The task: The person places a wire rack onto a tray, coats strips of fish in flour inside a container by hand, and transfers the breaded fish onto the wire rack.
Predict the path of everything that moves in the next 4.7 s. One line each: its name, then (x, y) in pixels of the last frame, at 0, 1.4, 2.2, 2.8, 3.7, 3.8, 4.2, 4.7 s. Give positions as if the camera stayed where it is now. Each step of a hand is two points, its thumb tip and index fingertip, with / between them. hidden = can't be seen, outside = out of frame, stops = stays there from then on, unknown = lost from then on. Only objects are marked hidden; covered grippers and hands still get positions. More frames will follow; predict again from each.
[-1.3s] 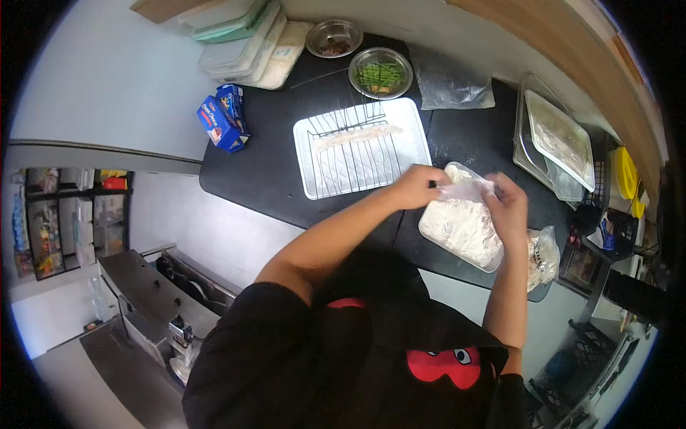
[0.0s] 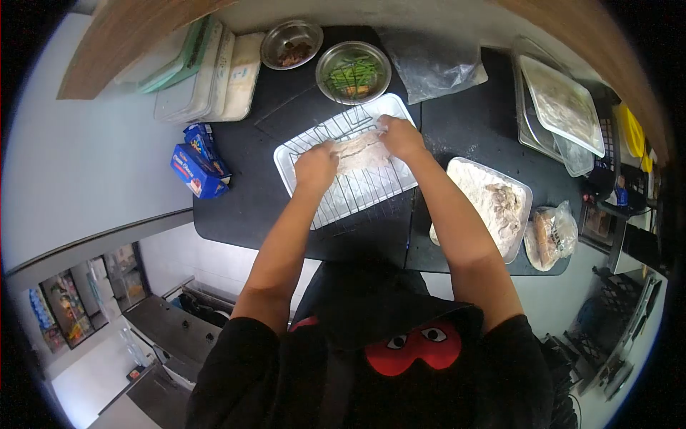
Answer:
floured fish strip: (502, 206) (511, 210) (500, 212) (479, 214) (470, 203) (471, 203) (468, 211) (460, 209)
left hand: (334, 158)/(332, 145) (500, 218)/(513, 209) (484, 222)/(499, 214) (460, 214)/(464, 203) (463, 207)/(466, 201) (464, 204)/(466, 201) (462, 208)/(467, 204) (465, 189)/(470, 187)
right hand: (382, 134)/(381, 123) (521, 237)/(528, 224) (509, 226)/(512, 215) (498, 233)/(503, 220) (482, 208)/(477, 198) (484, 207)/(481, 198) (478, 222)/(479, 213) (465, 234)/(462, 226)

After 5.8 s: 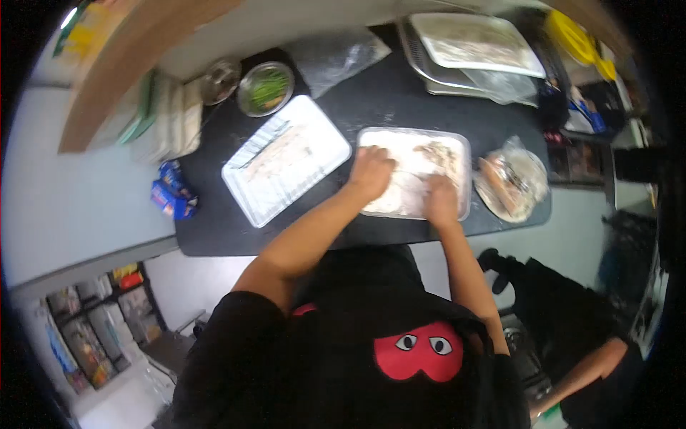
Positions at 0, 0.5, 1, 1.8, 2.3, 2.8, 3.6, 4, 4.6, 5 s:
floured fish strip: (409, 180) (371, 166) (286, 176) (286, 173) (286, 174) (269, 178) (250, 159) (264, 176) (267, 178) (267, 172)
left hand: (385, 169)/(389, 168) (342, 177)/(344, 167) (262, 183)/(264, 178) (256, 168)/(258, 163) (259, 180)/(262, 177) (240, 182)/(244, 177) (238, 164)/(239, 156) (239, 181)/(239, 173) stops
right hand: (431, 196)/(428, 181) (399, 167)/(396, 154) (305, 164)/(307, 156) (302, 135)/(305, 128) (305, 166)/(306, 154) (288, 167)/(288, 159) (262, 177)/(254, 161) (276, 170)/(280, 163) (280, 165)/(278, 160) (292, 170)/(290, 158)

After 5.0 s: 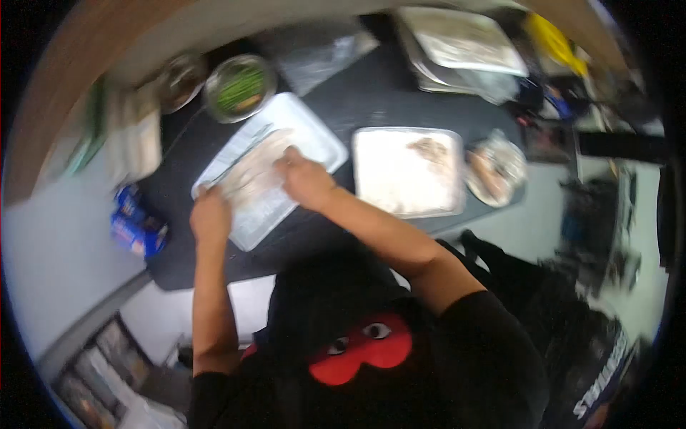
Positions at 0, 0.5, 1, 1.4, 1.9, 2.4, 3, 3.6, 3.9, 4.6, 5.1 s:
floured fish strip: (430, 150) (430, 150) (430, 150) (430, 161) (442, 159) (424, 160) (400, 149) (411, 183) (398, 182) (423, 152) (440, 162)
left hand: (223, 199)/(219, 195) (385, 179)/(390, 167) (394, 194)/(398, 174) (423, 168)/(432, 159) (449, 164)/(455, 154) (436, 170)/(434, 163) (396, 152)/(397, 148) (388, 182)/(397, 171) (388, 185)/(390, 166) (427, 153)/(432, 142) (434, 158)/(439, 151)
right hand: (287, 181)/(283, 168) (446, 169)/(449, 160) (420, 203)/(425, 188) (435, 171)/(436, 160) (448, 179)/(447, 158) (411, 192)/(408, 185) (425, 172)/(421, 154) (440, 189)/(435, 184) (419, 184)/(413, 177) (440, 167)/(434, 156) (464, 172)/(455, 163)

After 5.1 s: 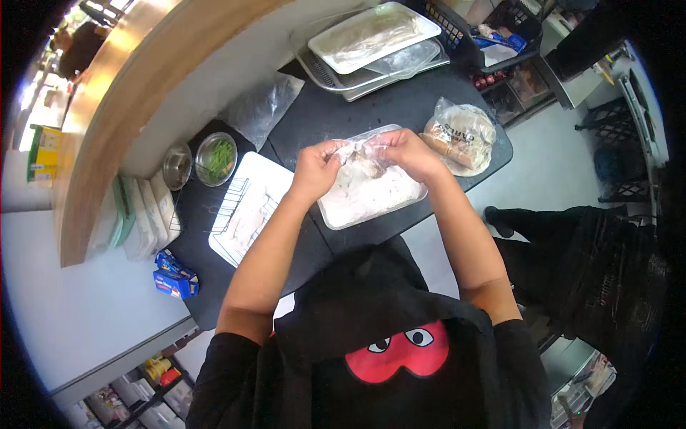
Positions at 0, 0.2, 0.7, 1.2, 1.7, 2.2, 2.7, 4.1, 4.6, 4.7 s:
floured fish strip: (360, 157) (349, 145) (347, 122) (331, 124) (370, 177) (370, 181) (373, 177) (366, 181) (359, 190) (359, 188)
left hand: (342, 157)/(346, 149) (336, 133)/(343, 133) (339, 94)/(345, 99) (299, 86)/(307, 88) (357, 185)/(366, 175) (360, 188)/(366, 191) (363, 177)/(373, 176) (312, 195)/(314, 175) (342, 195)/(349, 189) (338, 197)/(344, 190)
right hand: (371, 155)/(364, 151) (369, 159)/(361, 147) (374, 158)/(365, 147) (387, 159)/(380, 152) (376, 177)/(367, 174) (377, 182)/(374, 184) (382, 163)/(372, 167) (391, 185)/(387, 175) (375, 192)/(373, 186) (380, 195)/(372, 187)

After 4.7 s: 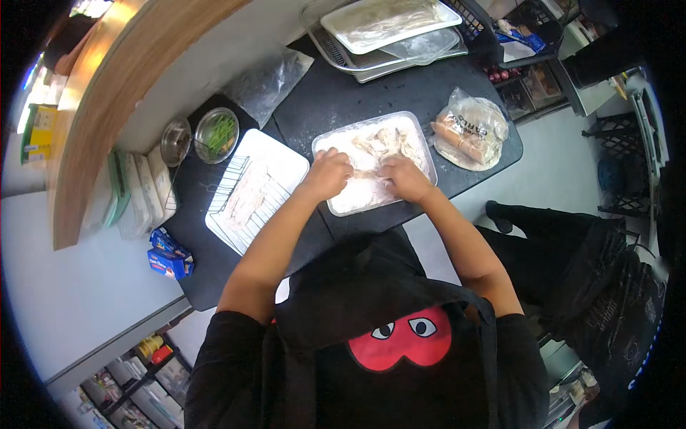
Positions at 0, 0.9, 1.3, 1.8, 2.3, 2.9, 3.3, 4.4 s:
floured fish strip: (366, 174) (345, 163) (360, 168) (377, 188) (378, 183) (379, 171) (373, 180) (380, 167)
left hand: (344, 181)/(350, 175) (329, 167)/(334, 163) (335, 161)/(336, 162) (339, 201)/(340, 200) (358, 198)/(362, 184) (347, 167)/(353, 163) (350, 182)/(345, 172) (366, 174)/(370, 159)
right hand: (387, 182)/(379, 173) (361, 165)/(348, 162) (384, 180)/(381, 170) (413, 184)/(410, 180) (400, 184)/(392, 174) (408, 173)/(403, 164) (398, 176)/(396, 170) (399, 177)/(398, 163)

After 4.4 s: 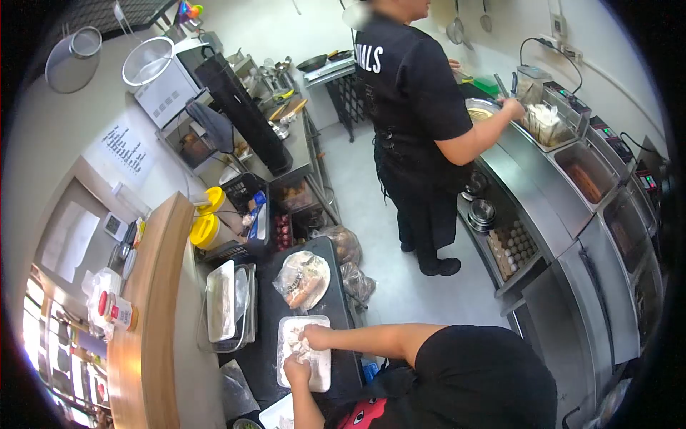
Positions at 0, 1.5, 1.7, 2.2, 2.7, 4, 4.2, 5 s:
floured fish strip: (301, 351) hidden hidden hidden hidden hidden (314, 359) (309, 358)
left hand: (305, 361)/(298, 355) (291, 353)/(288, 350) (288, 352)/(287, 349) (287, 355)/(286, 352) (289, 354)/(291, 356) (309, 386)/(305, 381) (317, 372)/(306, 367) (300, 370)/(294, 368)
right hand: (308, 341)/(300, 339) (557, 225)/(553, 228) (561, 222)/(558, 224) (575, 207)/(573, 209) (582, 213)/(579, 214) (341, 328)/(337, 330) (320, 351)/(309, 349) (315, 343)/(306, 343)

